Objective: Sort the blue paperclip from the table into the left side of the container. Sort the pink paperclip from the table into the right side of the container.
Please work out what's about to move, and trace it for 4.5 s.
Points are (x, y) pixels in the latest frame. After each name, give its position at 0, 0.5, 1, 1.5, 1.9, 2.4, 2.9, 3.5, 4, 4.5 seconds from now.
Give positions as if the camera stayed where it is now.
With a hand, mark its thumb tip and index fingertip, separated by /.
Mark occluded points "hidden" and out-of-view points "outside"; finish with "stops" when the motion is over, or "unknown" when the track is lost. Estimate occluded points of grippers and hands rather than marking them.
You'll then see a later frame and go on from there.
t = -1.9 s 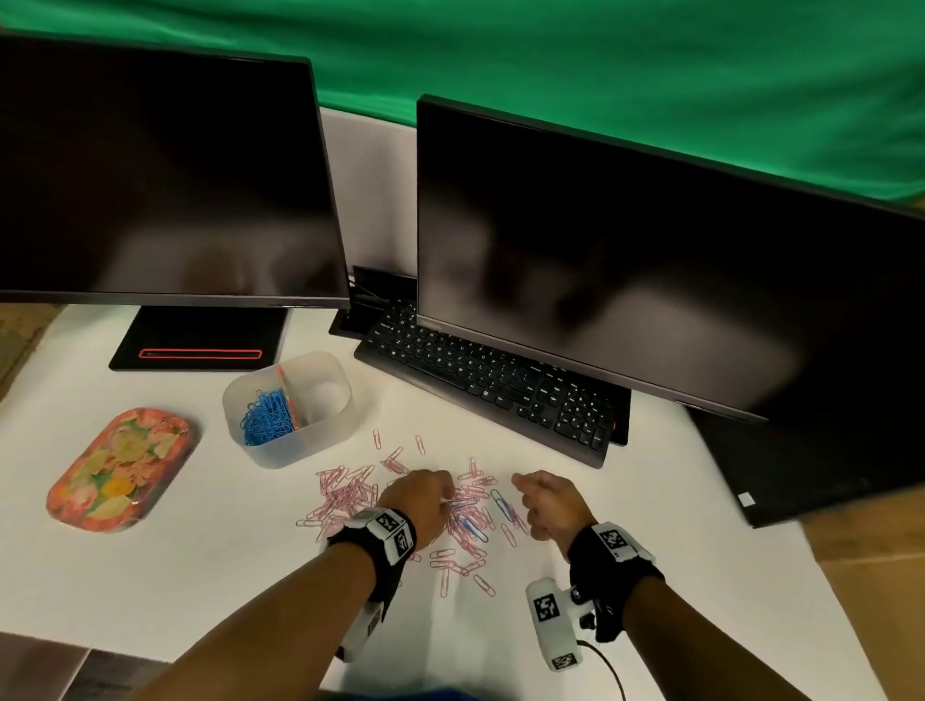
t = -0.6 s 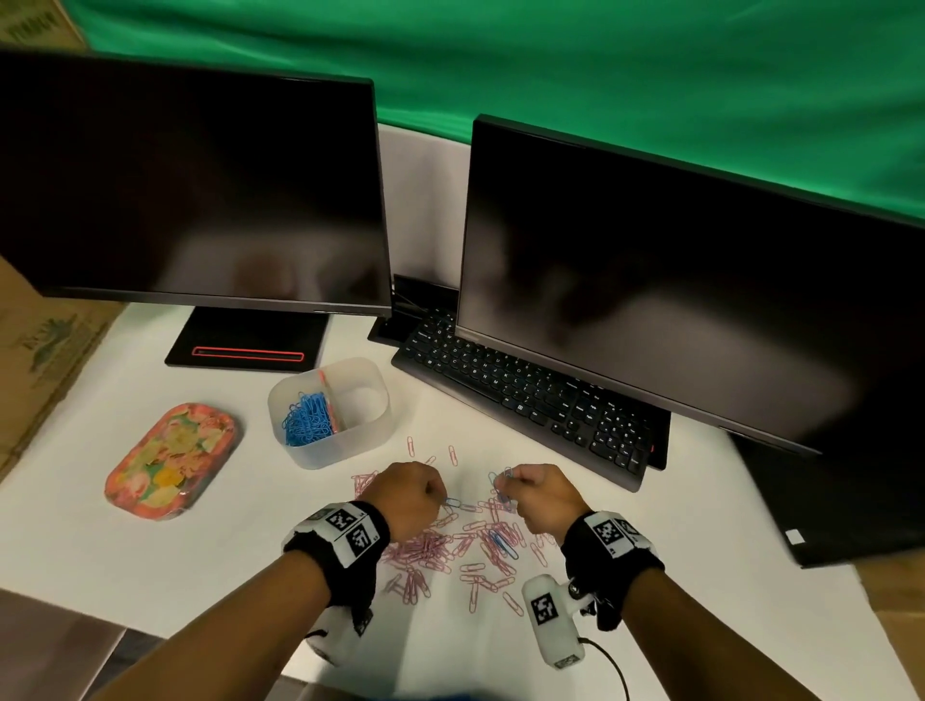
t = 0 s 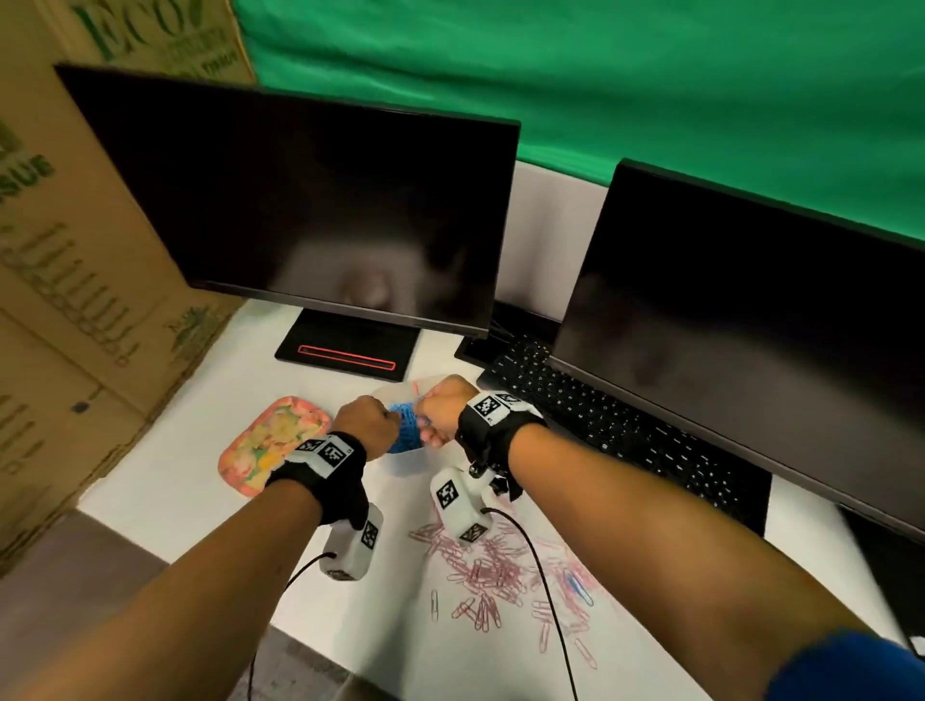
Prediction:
blue paperclip: (580, 590) (580, 590) (580, 590) (567, 567) (557, 549) hidden hidden hidden hidden hidden
left hand: (393, 413)/(384, 431) (383, 401)/(391, 409) (554, 546)/(568, 554) (563, 574)/(565, 570) (543, 544)/(561, 550) (439, 428)/(450, 434) (387, 408)/(396, 403) (451, 537)/(458, 482) (501, 530)/(501, 474) (489, 573)/(491, 481)
right hand: (421, 411)/(417, 414) (441, 398)/(433, 396) (608, 560)/(595, 570) (646, 596)/(637, 598) (632, 577)/(627, 558) (549, 565)/(563, 515) (528, 501)/(537, 464) (511, 564)/(491, 525) (610, 604)/(639, 556) (588, 596)/(591, 553)

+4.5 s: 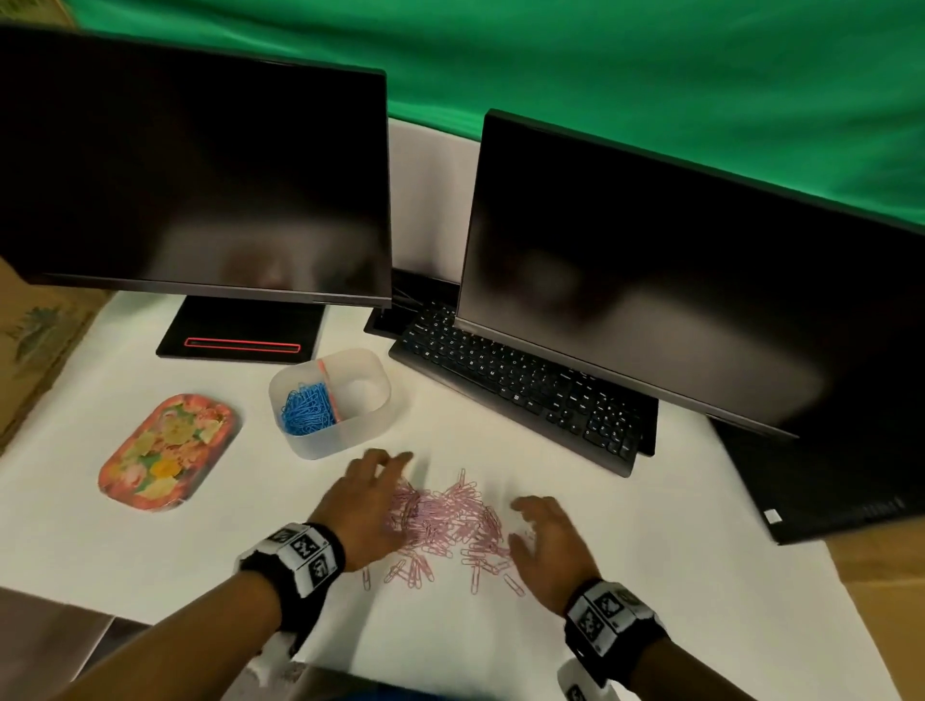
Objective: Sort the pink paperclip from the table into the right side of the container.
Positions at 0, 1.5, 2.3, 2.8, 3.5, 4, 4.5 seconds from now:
bunch of pink paperclips: hidden (455, 462) (396, 441) (354, 386) (361, 394) stops
small bunch of pink paperclips: hidden hidden hidden (461, 498) (395, 378) hidden hidden
left hand: (416, 533)/(410, 446) (443, 423)/(463, 448) (391, 400)/(419, 424) (347, 342)/(364, 359) (367, 446)/(377, 451) (367, 541)/(387, 518) (379, 543)/(388, 481)
right hand: (511, 534)/(511, 496) (455, 466)/(446, 454) (457, 506)/(446, 488) (471, 494)/(461, 491) (398, 389)/(392, 384) (389, 367)/(370, 369) (457, 507)/(414, 485)

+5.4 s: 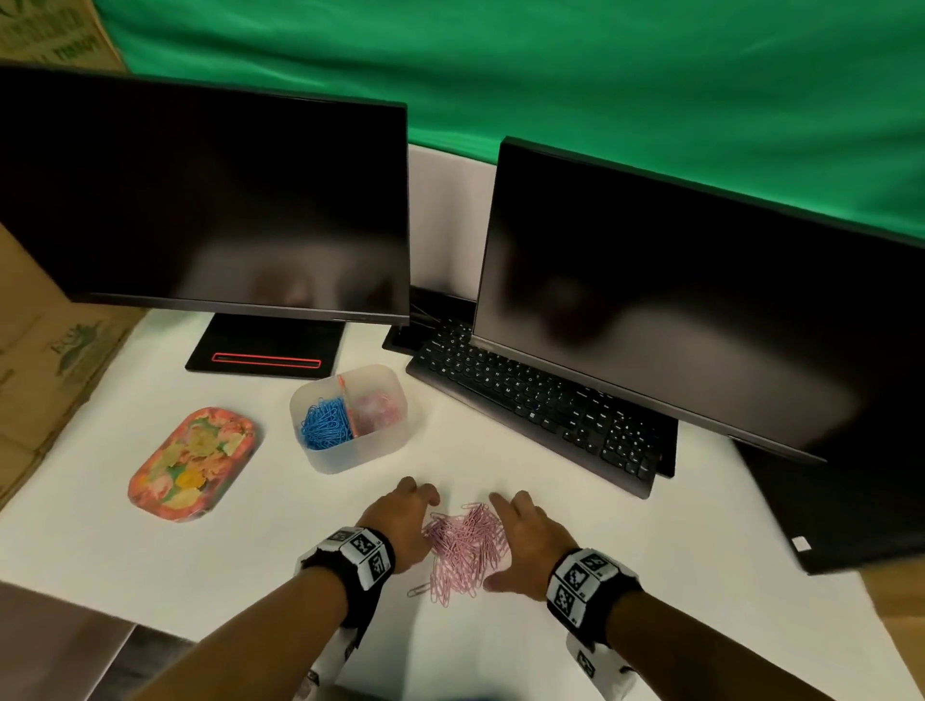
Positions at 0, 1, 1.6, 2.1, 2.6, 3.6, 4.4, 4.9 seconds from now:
bunch of pink paperclips: hidden (468, 483) (420, 490) (422, 491) (427, 463) hidden hidden hidden
small bunch of pink paperclips: hidden hidden hidden hidden hidden hidden (458, 534) (451, 497)
left hand: (436, 533)/(437, 497) (457, 444)/(474, 473) (427, 454)/(445, 471) (429, 454)/(446, 471) (421, 420)/(453, 434) (439, 474)/(447, 461) (448, 531)/(453, 525) (446, 499)/(447, 488)
right hand: (486, 576)/(495, 494) (479, 487)/(471, 485) (476, 529)/(456, 506) (485, 500)/(475, 498) (440, 452)/(424, 440) (487, 550)/(464, 508) (499, 548)/(496, 523) (516, 538)/(501, 514)

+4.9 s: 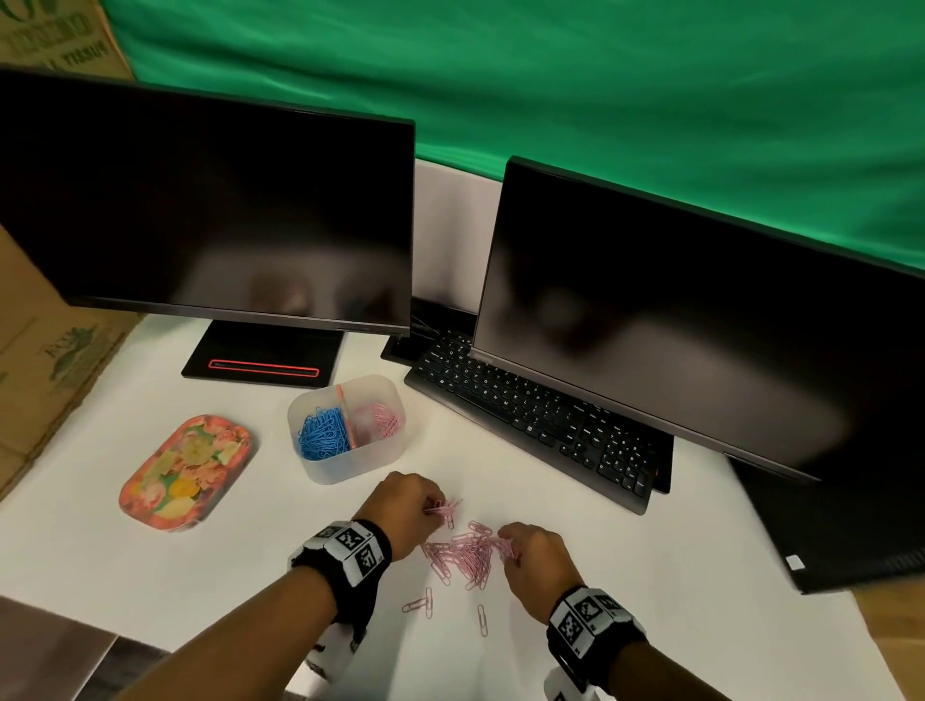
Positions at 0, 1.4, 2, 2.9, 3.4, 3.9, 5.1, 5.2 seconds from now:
bunch of pink paperclips: hidden (468, 554) (468, 554) (464, 529) (405, 414) (378, 424) hidden hidden
bunch of pink paperclips: hidden hidden hidden hidden (451, 551) (451, 551) (480, 579) (484, 576)
left hand: (443, 513)/(444, 501) (357, 490)/(364, 482) (427, 591)/(432, 512) (449, 542)/(452, 546) (401, 429)/(396, 431) (367, 407)/(373, 402) (462, 571)/(463, 563) (465, 571)/(466, 555)
right hand: (512, 553)/(497, 528) (380, 399)/(372, 379) (511, 574)/(509, 521) (469, 536)/(455, 532) (406, 426)/(399, 423) (385, 403)/(378, 386) (476, 593)/(467, 537) (476, 590)/(470, 534)

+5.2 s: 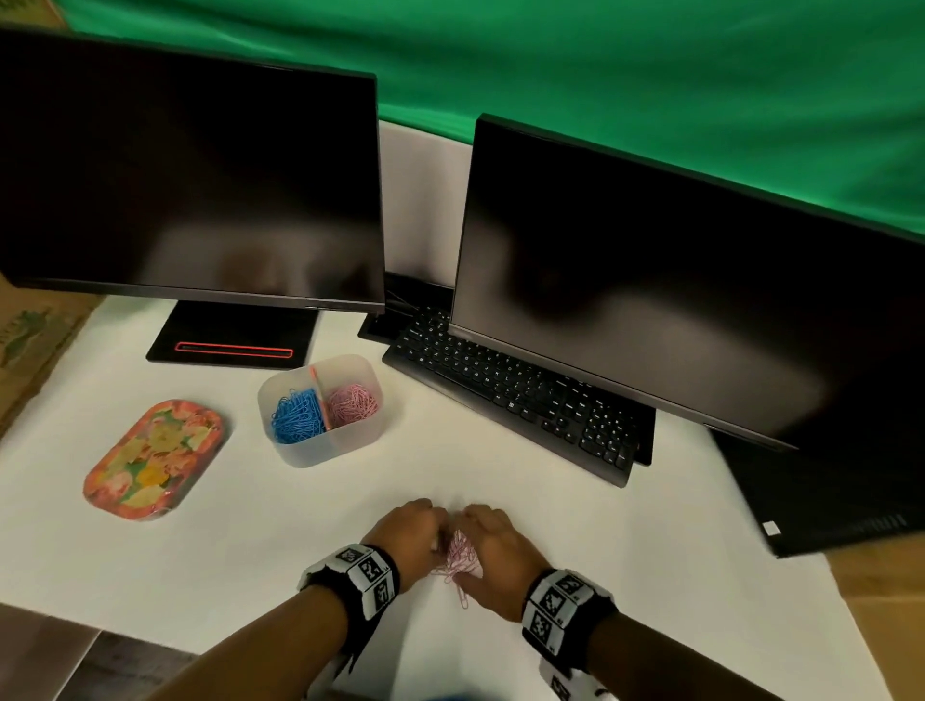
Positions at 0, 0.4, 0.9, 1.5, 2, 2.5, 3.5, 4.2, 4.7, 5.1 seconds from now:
bunch of pink paperclips: (461, 555) (464, 552) (450, 532) (450, 489) (365, 487) (348, 494) (372, 499) (389, 507) (404, 494) (345, 404)
left hand: (445, 548)/(447, 533) (447, 552)/(449, 545) (421, 534)/(435, 531) (426, 454)/(435, 475) (369, 454)/(385, 462) (356, 464)/(366, 475) (383, 466)/(392, 480) (399, 474)/(411, 490) (397, 459)/(425, 468) (332, 378)/(357, 382)
right hand: (457, 567)/(451, 512) (470, 560)/(466, 535) (447, 543)/(458, 521) (453, 493)/(442, 489) (437, 504)/(417, 495) (471, 591)/(450, 563) (453, 594)/(451, 532) (471, 527)/(457, 517) (414, 472)/(406, 459) (494, 441)/(483, 437)

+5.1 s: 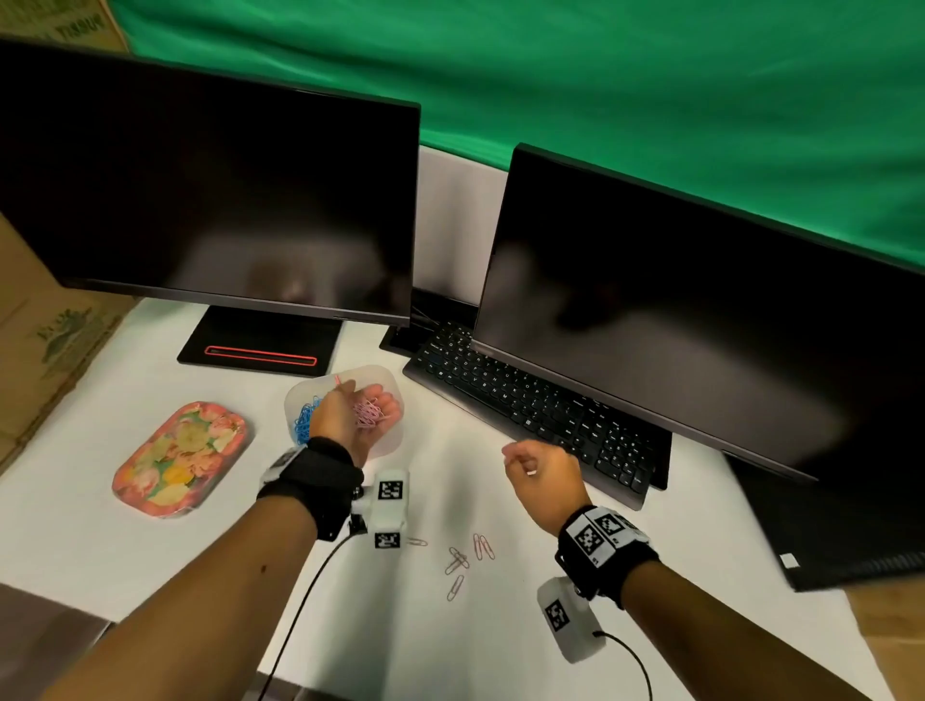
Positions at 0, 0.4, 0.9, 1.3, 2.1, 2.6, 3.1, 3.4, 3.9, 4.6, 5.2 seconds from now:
small bunch of pink paperclips: (461, 559) (461, 559) (461, 559) (460, 565) (441, 565) (433, 488) (388, 508) (393, 513) (391, 513) hidden hidden
pink paperclip: hidden hidden hidden hidden hidden (462, 555) (441, 556) (429, 557) (434, 565) (440, 577) (437, 577)
left hand: (357, 387)/(380, 392) (377, 367)/(385, 364) (415, 549)/(419, 540) (427, 550)/(448, 555) (429, 555)/(430, 563) (434, 460)/(454, 483) (394, 478)/(407, 501) (400, 476)/(415, 501) (395, 479)/(411, 505) (402, 500)/(396, 516) (416, 558)/(413, 562)
right hand: (512, 457)/(502, 452) (499, 551)/(487, 512) (493, 558)/(488, 530) (467, 565)/(461, 532) (457, 554)/(448, 550) (441, 492)/(433, 489) (427, 575)/(452, 545) (445, 559)/(439, 547) (435, 566)/(427, 555) (449, 559)/(435, 551) (455, 570)/(440, 562)

